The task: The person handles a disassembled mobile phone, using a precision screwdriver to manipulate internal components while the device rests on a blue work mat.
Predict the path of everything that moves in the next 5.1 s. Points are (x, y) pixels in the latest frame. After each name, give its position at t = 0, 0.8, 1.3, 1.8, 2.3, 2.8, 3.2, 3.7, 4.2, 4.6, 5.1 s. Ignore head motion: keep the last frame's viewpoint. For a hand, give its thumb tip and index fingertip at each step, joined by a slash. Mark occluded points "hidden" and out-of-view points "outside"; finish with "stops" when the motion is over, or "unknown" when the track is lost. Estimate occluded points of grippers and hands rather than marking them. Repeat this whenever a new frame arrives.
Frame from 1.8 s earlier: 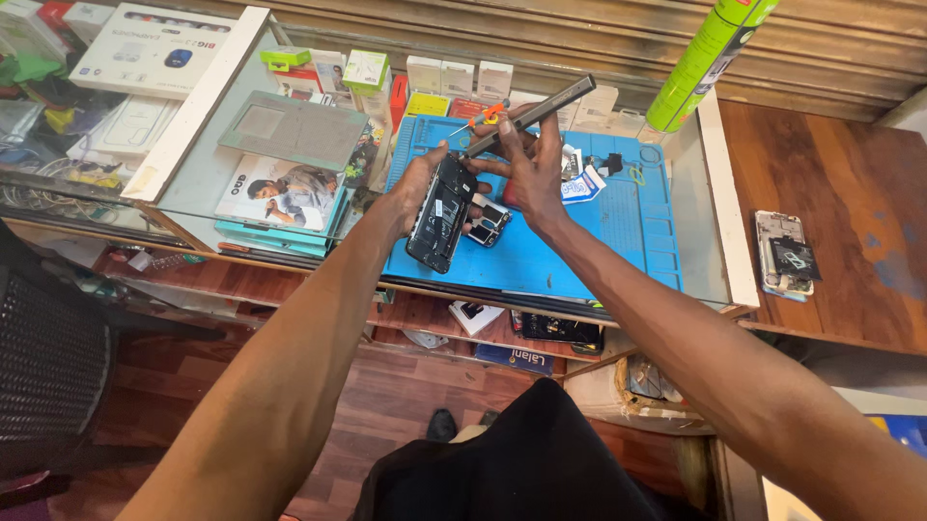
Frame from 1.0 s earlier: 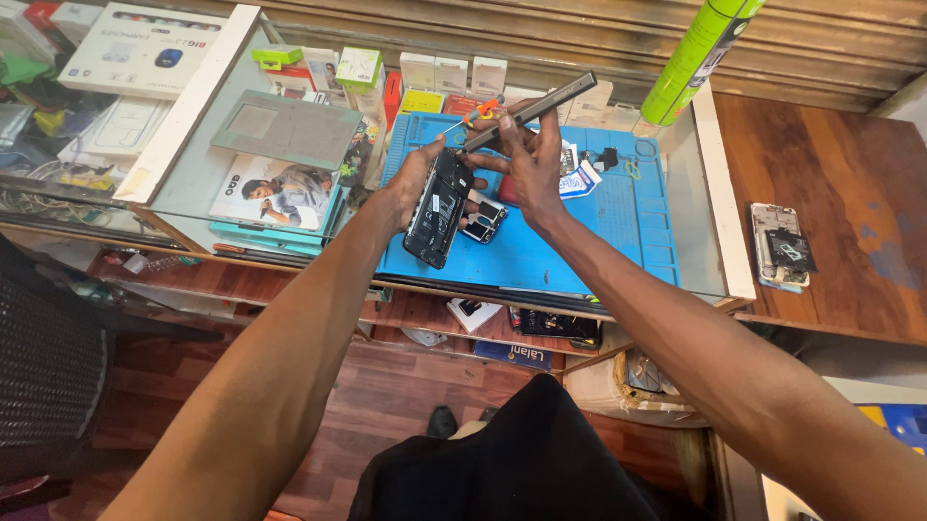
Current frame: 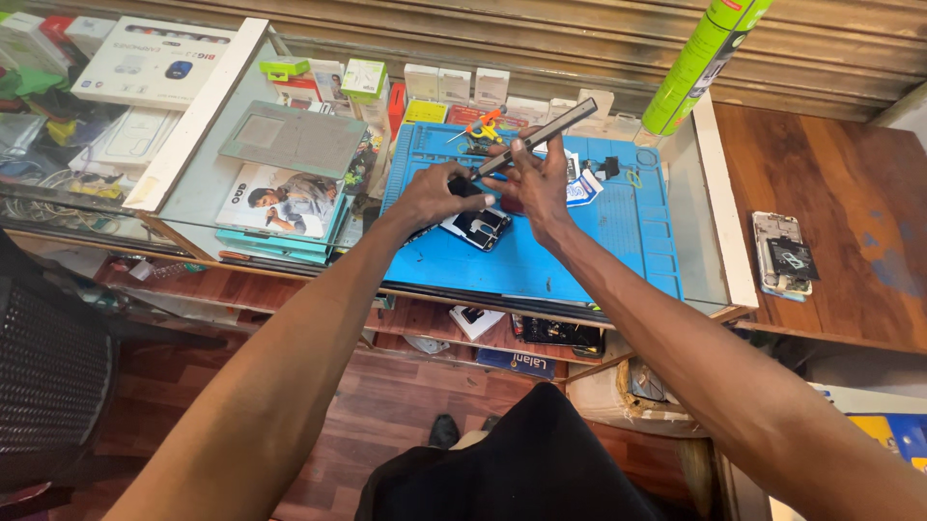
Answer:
opened black smartphone: (429, 223) (434, 205) (439, 206) (437, 207) (436, 209) (436, 211) (437, 209) (438, 209) (434, 208) (421, 217) (426, 215)
gray pen-style precision screwdriver: (536, 137) (521, 122) (521, 120) (520, 119) (521, 122) (521, 124) (523, 123) (524, 121) (530, 124) (537, 129) (539, 133)
left hand: (490, 208)/(467, 183) (418, 126)/(467, 161) (423, 128)/(469, 159) (422, 130)/(465, 161) (425, 133)/(474, 164) (426, 135)/(474, 169) (427, 134)/(477, 165) (429, 133)/(478, 164) (429, 129)/(474, 164) (486, 172)/(477, 174) (470, 155)/(469, 165)
right hand: (515, 144)/(522, 136) (498, 126)/(504, 115) (495, 125)/(501, 115) (493, 127)/(500, 114) (493, 131)/(500, 118) (494, 133)/(499, 117) (495, 129)/(501, 118) (497, 129)/(504, 116) (503, 129)/(511, 117) (509, 139)/(519, 129) (517, 136)/(524, 129)

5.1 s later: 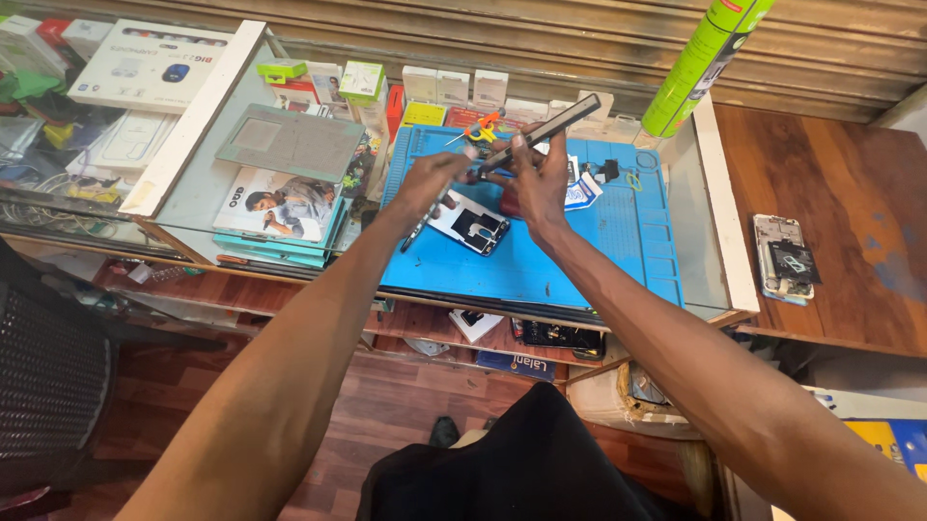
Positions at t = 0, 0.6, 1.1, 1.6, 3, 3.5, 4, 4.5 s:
gray pen-style precision screwdriver: (539, 135) (524, 130) (520, 130) (515, 129) (518, 128) (519, 130) (528, 134) (537, 134)
left hand: (470, 157)/(469, 166) (418, 133)/(470, 164) (417, 132)/(470, 154) (420, 136)/(467, 161) (426, 135)/(471, 163) (427, 133)/(471, 163) (449, 139)/(466, 160) (479, 173)/(473, 161)
right hand: (516, 138)/(524, 130) (502, 133)/(508, 121) (496, 135)/(502, 124) (489, 139)/(496, 124) (492, 139)/(497, 125) (492, 140)/(498, 123) (504, 141)/(512, 129) (513, 139)/(521, 130)

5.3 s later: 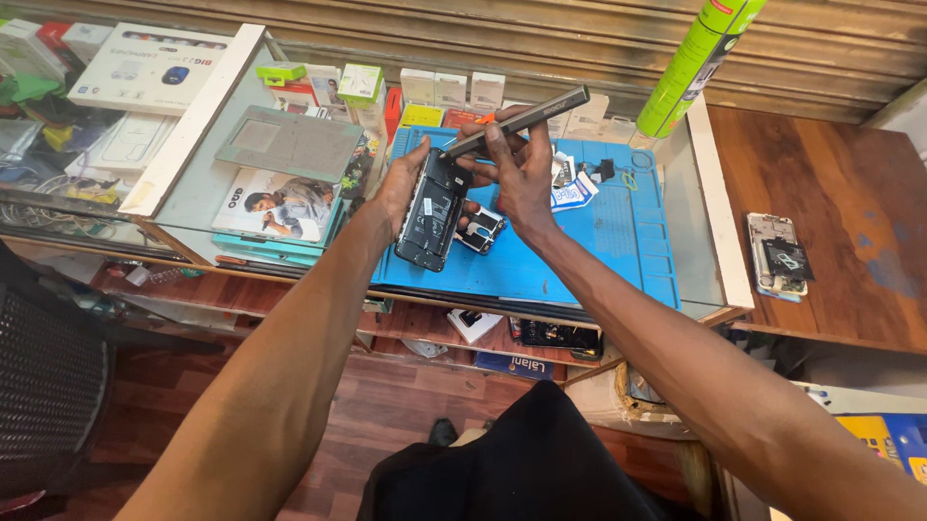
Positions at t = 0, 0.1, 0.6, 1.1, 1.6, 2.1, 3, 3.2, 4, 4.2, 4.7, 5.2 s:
opened black smartphone: (432, 211) (432, 211) (435, 211) (438, 213) (437, 214) (437, 216) (440, 213) (438, 213) (423, 200) (419, 217) (423, 190) (428, 193)
gray pen-style precision screwdriver: (517, 123) (513, 124) (507, 130) (504, 132) (505, 131) (504, 131) (509, 129) (510, 128) (529, 136) (534, 141) (550, 138) (532, 114)
black motherboard cover: (448, 171) (448, 171) hidden hidden hidden hidden hidden hidden hidden hidden hidden (435, 154)
left hand: (422, 134)/(473, 161) (422, 134)/(472, 161) (425, 134)/(474, 155) (426, 140)/(478, 173) (426, 143)/(474, 173) (429, 143)/(476, 173) (432, 141)/(476, 171) (432, 139)/(475, 170) (436, 131)/(452, 159) (470, 162)/(461, 166) (429, 119)/(450, 140) (411, 120)/(461, 130)
right hand: (494, 128)/(498, 117) (488, 132)/(491, 120) (481, 139)/(487, 124) (477, 141)/(484, 128) (478, 141)/(485, 126) (477, 141)/(483, 127) (482, 139)/(489, 125) (482, 138)/(489, 125) (505, 142)/(512, 128) (511, 146)/(519, 135) (528, 137)/(535, 131) (515, 125)/(511, 114)

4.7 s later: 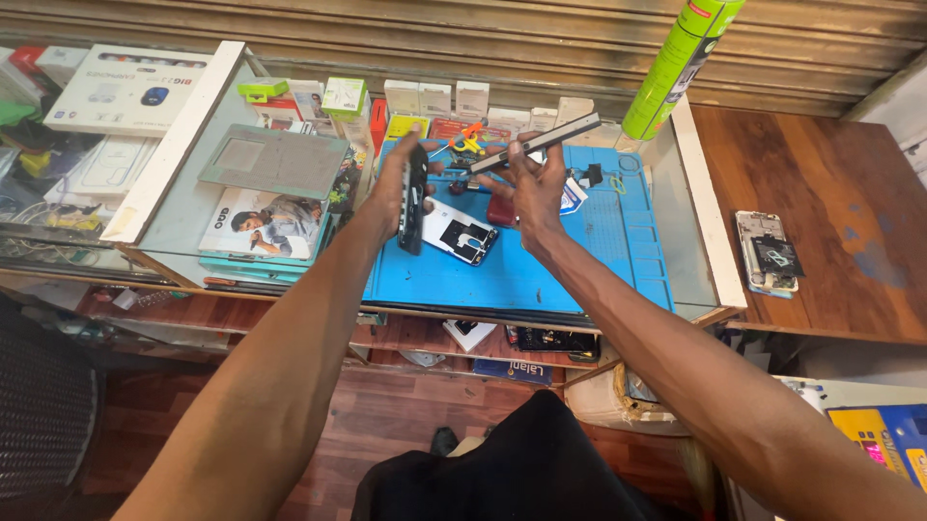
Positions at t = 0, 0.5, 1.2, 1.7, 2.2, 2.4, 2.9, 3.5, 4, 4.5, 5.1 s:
opened black smartphone: (413, 200) (418, 203) (420, 204) (423, 215) (425, 222) (425, 226) (429, 222) (428, 225) (428, 205) (429, 196) (432, 195)
gray pen-style precision screwdriver: (535, 145) (516, 122) (495, 129) (457, 151) (453, 176) (441, 191) (449, 177) (436, 168) (497, 106) (557, 125) (525, 174)
black motherboard cover: hidden (423, 164) (427, 162) (436, 173) (435, 188) (435, 177) hidden hidden (434, 163) (424, 156) (427, 155)
left hand: (415, 130)/(437, 149) (397, 132)/(447, 140) (388, 124)/(454, 141) (408, 132)/(459, 162) (417, 138)/(469, 175) (414, 143)/(467, 183) (412, 140)/(467, 173) (418, 139)/(470, 179) (400, 126)/(464, 149) (381, 125)/(439, 133) (421, 154)/(439, 132)
right hand: (513, 144)/(520, 138) (499, 134)/(496, 122) (460, 178)/(482, 140) (439, 202)/(464, 144) (449, 203)/(465, 158) (448, 206)/(458, 161) (447, 200)/(455, 172) (452, 203)/(448, 165) (482, 143)/(474, 139) (537, 118)/(518, 129) (469, 173)/(469, 166)

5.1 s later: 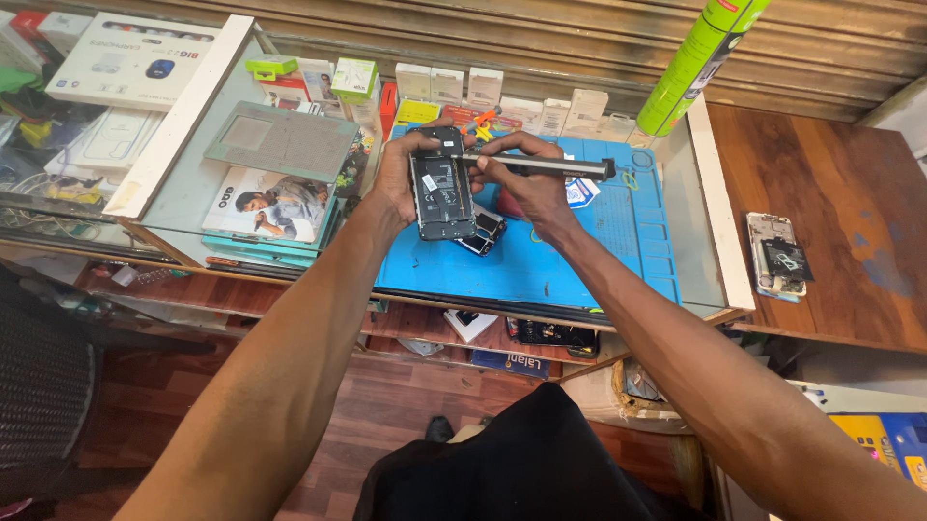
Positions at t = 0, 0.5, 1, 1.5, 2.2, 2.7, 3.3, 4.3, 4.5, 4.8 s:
opened black smartphone: (442, 184) (438, 184) (434, 192) (433, 191) (434, 211) (397, 192) (411, 198) (440, 204) stops
gray pen-style precision screwdriver: (539, 165) (513, 202) (503, 216) (508, 201) (491, 193) (513, 180) (471, 214) (474, 202) (471, 194) (463, 195)
black motherboard cover: (439, 142) (438, 143) (436, 149) (438, 145) (449, 156) (477, 173) (457, 207) hidden hidden hidden
left hand: (433, 141)/(452, 120) (438, 158)/(454, 123) (437, 164)/(458, 134) (441, 162)/(452, 130) (451, 183)/(463, 153) (367, 131)/(419, 147) (381, 134)/(434, 151) (426, 132)/(458, 158) (427, 137)/(467, 170) (432, 134)/(471, 168)
right hand: (482, 162)/(482, 155) (473, 191)/(465, 176) (466, 212)/(453, 196) (484, 161)/(472, 145) (477, 165)/(474, 147) (509, 197)/(499, 169) (475, 201)/(471, 189) (455, 188)/(460, 176) stops

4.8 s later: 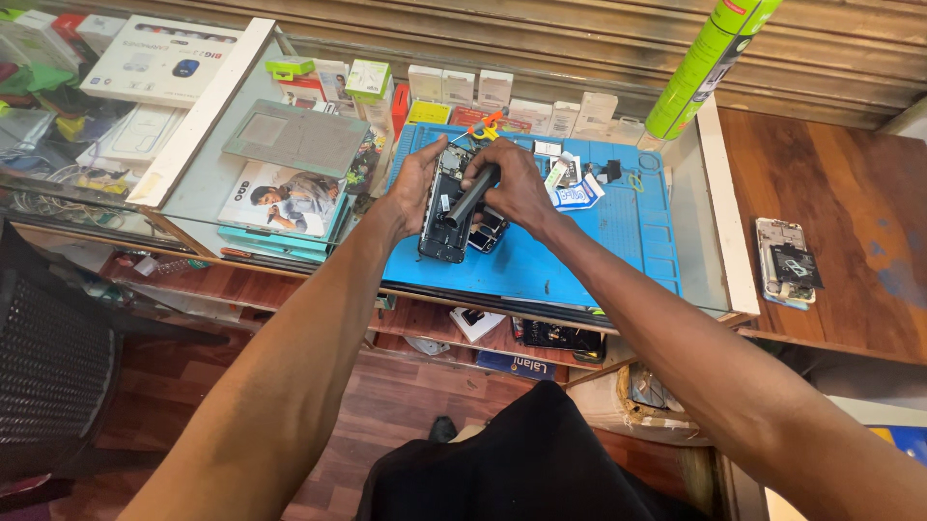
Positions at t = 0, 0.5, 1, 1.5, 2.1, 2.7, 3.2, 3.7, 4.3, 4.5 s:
gray pen-style precision screwdriver: (472, 195) (472, 192) (503, 177) (481, 197) (479, 198) (469, 202) (469, 200) (472, 193) (488, 191) (466, 204)
left hand: (443, 134)/(480, 168) (445, 129)/(481, 165) (425, 132)/(471, 152) (427, 130)/(466, 150) (433, 130)/(473, 150) (421, 132)/(465, 156) (419, 132)/(464, 153) stops
right hand: (467, 188)/(472, 177) (470, 186)/(474, 174) (484, 158)/(487, 155) (466, 182)/(472, 172) (469, 183)/(472, 169) (464, 182)/(465, 169) (460, 183)/(469, 174) (467, 179)/(470, 171) (467, 177)/(478, 161) (456, 186)/(461, 167)

